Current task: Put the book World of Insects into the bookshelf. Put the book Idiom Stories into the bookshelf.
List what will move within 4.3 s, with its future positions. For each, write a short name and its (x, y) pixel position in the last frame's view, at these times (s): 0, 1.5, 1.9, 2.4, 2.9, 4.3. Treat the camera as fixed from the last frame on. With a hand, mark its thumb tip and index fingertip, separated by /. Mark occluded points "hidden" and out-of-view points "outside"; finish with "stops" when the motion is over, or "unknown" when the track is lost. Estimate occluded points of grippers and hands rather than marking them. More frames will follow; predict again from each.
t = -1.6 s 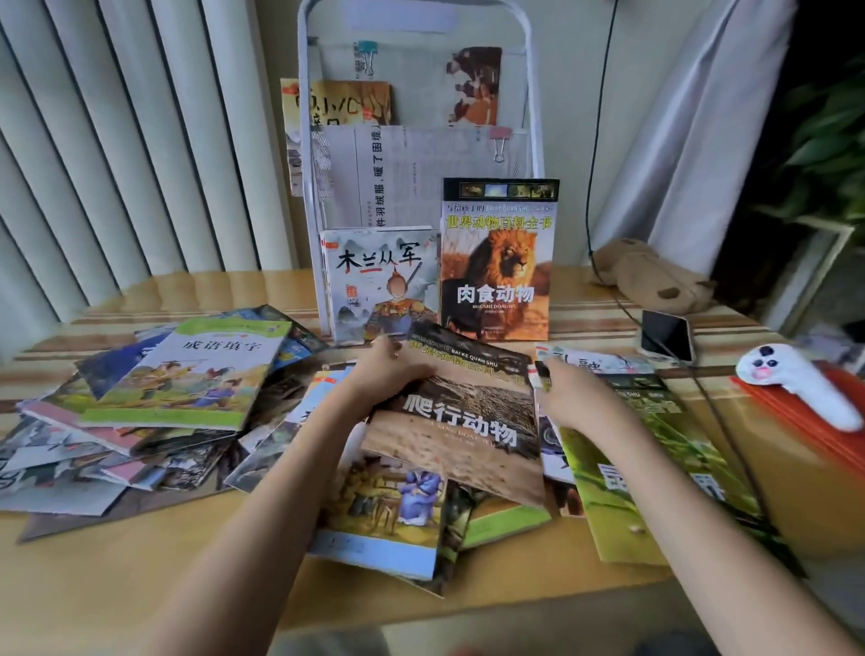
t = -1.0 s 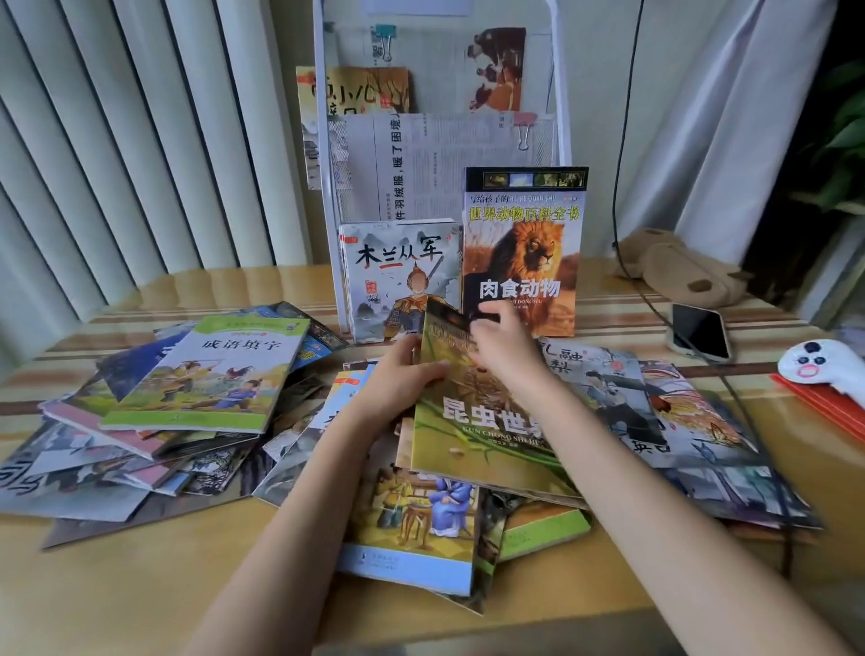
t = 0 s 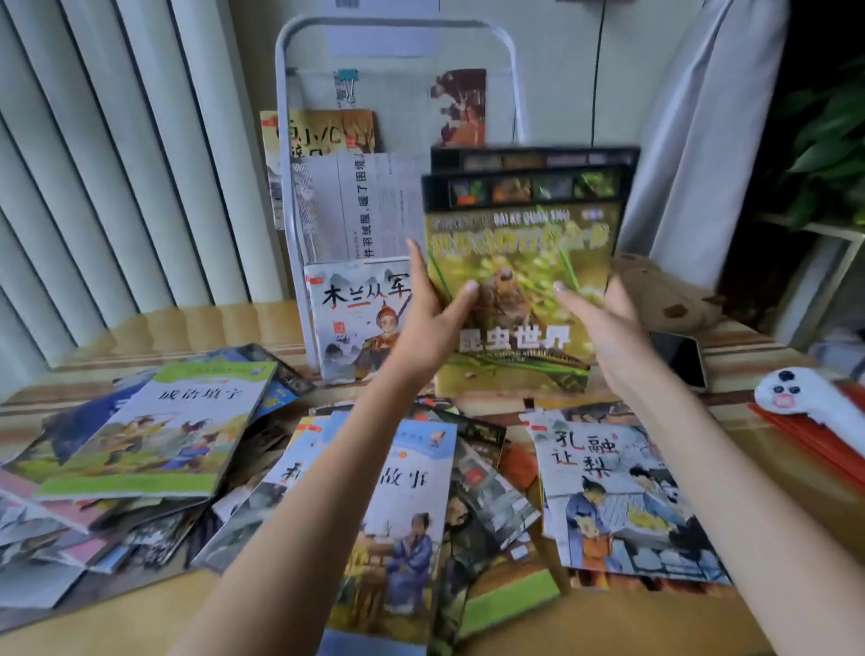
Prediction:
green World of Insects book: (520, 284) (494, 287) stops
blue Idiom Stories book: (395, 527) (395, 527) (395, 527) (360, 532) (376, 526) (204, 411)
left hand: (472, 290)/(417, 243) (447, 354)/(426, 294) (433, 348)/(440, 299) (361, 422)/(335, 400) (350, 440)/(341, 396) (169, 406)/(139, 389)
right hand: (549, 285)/(568, 261) (535, 341)/(550, 315) (535, 332)/(548, 334) (479, 325)/(489, 333) (363, 442)/(365, 407) (212, 416)/(242, 412)

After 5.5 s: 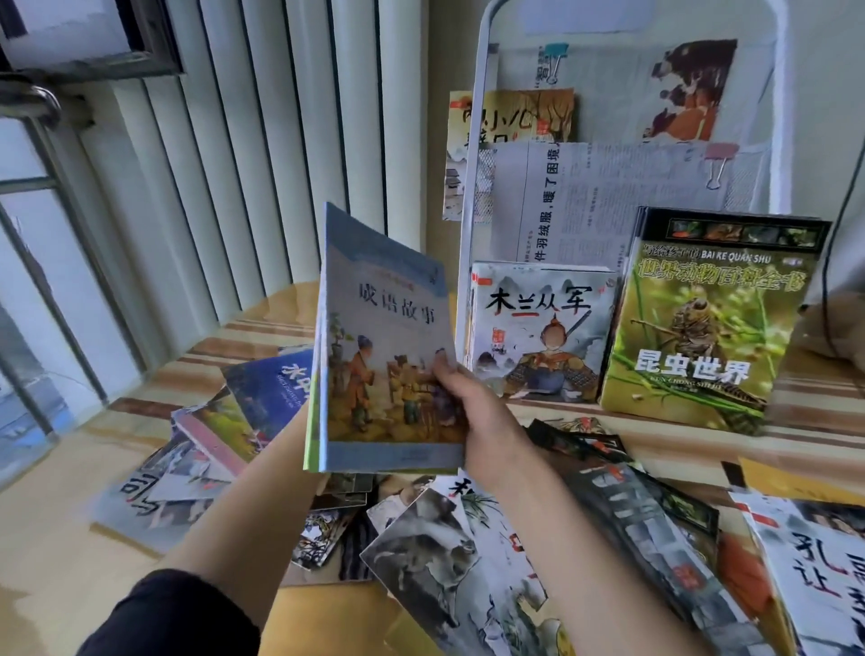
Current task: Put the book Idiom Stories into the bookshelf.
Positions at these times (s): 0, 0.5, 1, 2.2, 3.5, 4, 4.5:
blue Idiom Stories book: (389, 345) (405, 362) (396, 381) (386, 340) (389, 353) stops
green idiom crossword book: (312, 426) (323, 410) hidden hidden hidden hidden hidden
blue aquatic animals book: (274, 390) (225, 433) (174, 478) (207, 463) stops
gray Shennong Tastes Herbs book: (629, 555) (629, 555) (629, 555) (629, 555) (564, 544) (554, 545) (546, 506)
right hand: (423, 357)/(412, 366) (446, 360)/(440, 371) (428, 369)/(426, 392) (433, 377)/(412, 370) (560, 508)/(563, 444) (522, 528)/(523, 426) (562, 463)/(625, 370)

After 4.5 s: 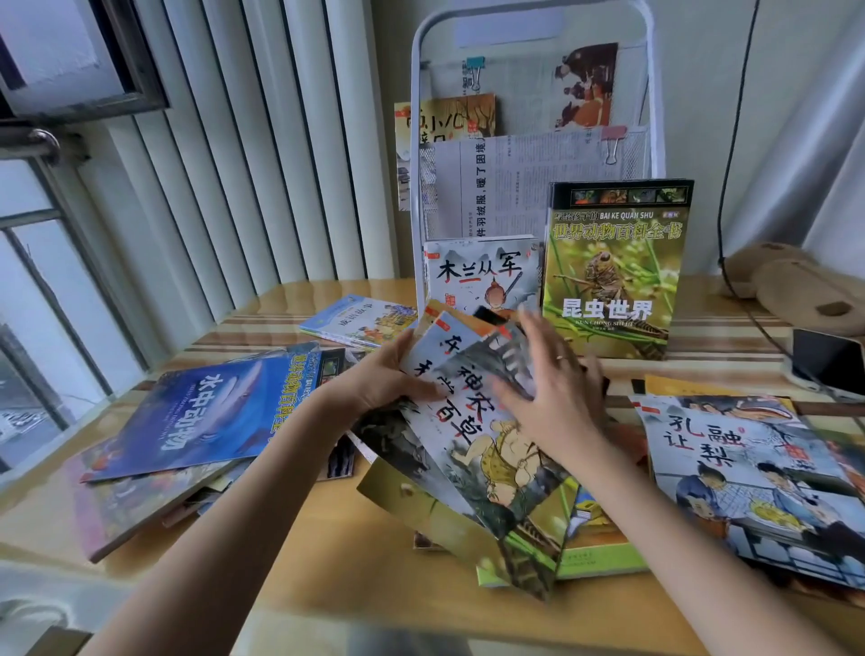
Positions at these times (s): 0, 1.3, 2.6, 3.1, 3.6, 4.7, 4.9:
gray Shennong Tastes Herbs book: (493, 426) (511, 355) (460, 326) (462, 323) (481, 324) (475, 280) (482, 280)
green World of Insects book: (459, 521) (514, 258) (624, 241) (620, 274) stops
orange Hou Yi archer book: (439, 315) hidden (606, 310) (615, 290) (475, 249) hidden hidden
left hand: (440, 398)/(442, 347) (485, 349)/(488, 344) (430, 338)/(437, 340) (429, 337)/(435, 340) (449, 335)/(447, 332) (428, 338)/(427, 299) (452, 332)/(465, 307)
right hand: (485, 375)/(526, 302) (577, 303)/(554, 311) (608, 289)/(687, 253) (657, 271)/(695, 265) (541, 264)/(533, 250) (518, 302)/(517, 291) (579, 320)/(584, 324)

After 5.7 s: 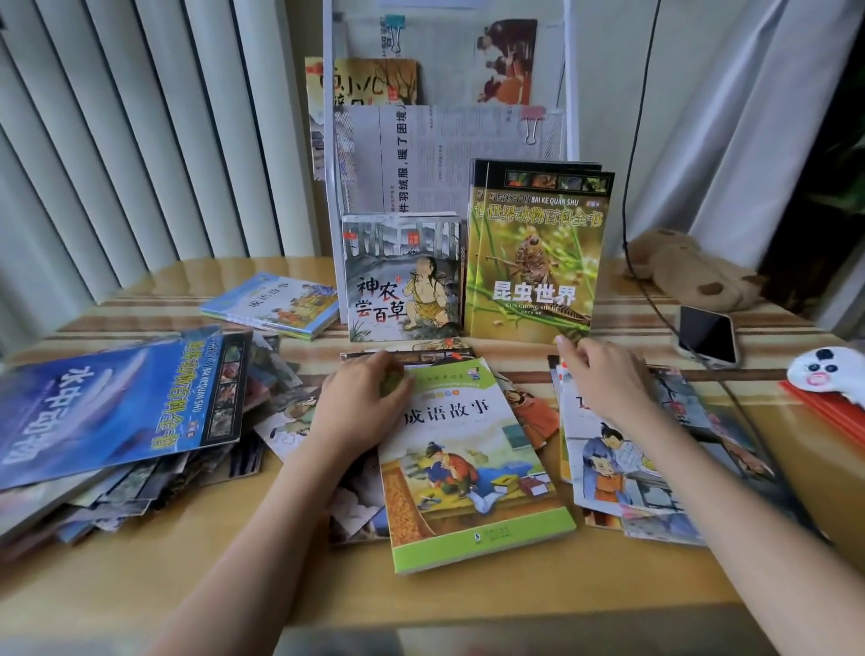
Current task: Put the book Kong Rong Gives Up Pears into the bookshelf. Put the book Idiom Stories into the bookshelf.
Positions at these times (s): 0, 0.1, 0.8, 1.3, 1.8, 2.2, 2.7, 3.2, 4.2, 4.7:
Kong Rong Gives Up Pears book: (635, 453) (637, 441) (493, 288) (528, 314) (496, 289) (409, 278) stops
green Idiom Stories book: (466, 457) (466, 457) (466, 457) (466, 457) (466, 457) (466, 457) (466, 457) (458, 469) (630, 422) (628, 405)
yellow Idiom Stories book: (634, 434) (634, 434) (634, 434) (634, 434) (634, 434) (634, 434) (634, 434) (634, 434) (588, 446) (565, 452)
left hand: (410, 372)/(399, 367) (415, 362)/(406, 358) (483, 320)/(472, 328) (435, 290)/(467, 343) (469, 316)/(451, 302) (383, 323)/(337, 276) (355, 328)/(329, 282) (380, 355)/(380, 350) (611, 387)/(591, 390) (590, 367)/(547, 338)
right hand: (562, 334)/(579, 371) (575, 319)/(589, 362) (549, 269)/(584, 246) (559, 310)/(562, 305) (528, 290)/(549, 304) (440, 293)/(472, 272) (433, 289)/(437, 304) (396, 388)/(415, 359) (642, 385)/(679, 369) (646, 369)/(668, 347)

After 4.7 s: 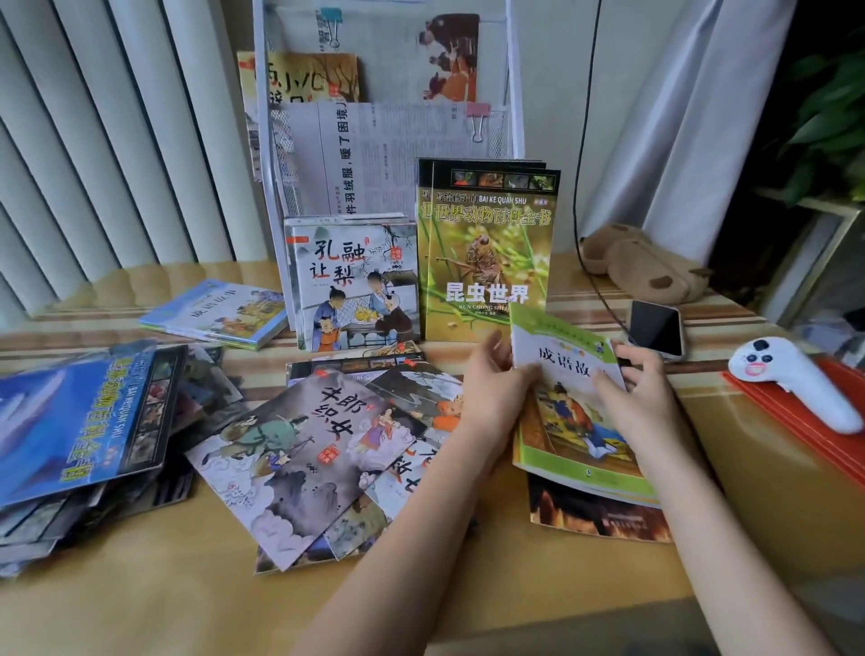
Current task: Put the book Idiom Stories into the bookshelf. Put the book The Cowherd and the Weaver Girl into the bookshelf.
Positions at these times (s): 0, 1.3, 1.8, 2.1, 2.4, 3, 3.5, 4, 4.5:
green Idiom Stories book: (578, 403) (163, 209) (204, 300) (211, 299) (219, 298) stops
Cowherd and Weaver Girl book: (300, 463) (300, 463) (300, 463) (300, 463) (300, 463) (300, 463) (302, 462) (373, 458) (370, 442)
left hand: (536, 368)/(497, 339) (202, 285)/(148, 276) (214, 312)/(220, 313) unknown
right hand: (593, 367)/(613, 345) (226, 264)/(259, 194) (236, 336)/(232, 300) unknown

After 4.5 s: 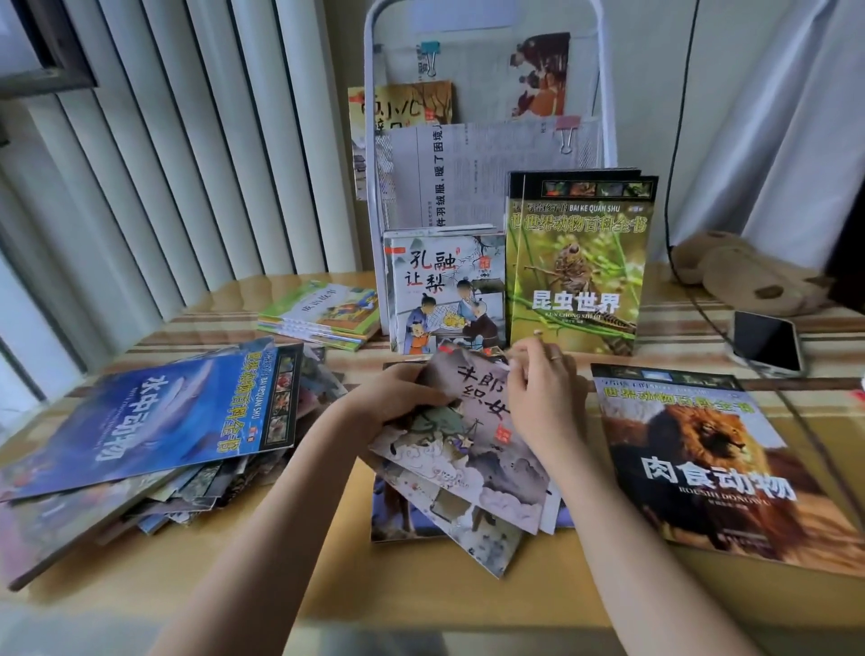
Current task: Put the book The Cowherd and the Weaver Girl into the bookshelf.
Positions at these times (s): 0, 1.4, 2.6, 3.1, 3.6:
Cowherd and Weaver Girl book: (473, 436) (439, 387) (444, 294) stops
left hand: (453, 399)/(447, 389) (303, 398)/(309, 365) (403, 334)/(372, 289) (397, 346)/(369, 300) (423, 378)/(392, 348)
right hand: (516, 359)/(517, 351) (481, 364)/(480, 361) (489, 319)/(497, 296) (476, 336)/(474, 343) (487, 342)/(499, 350)

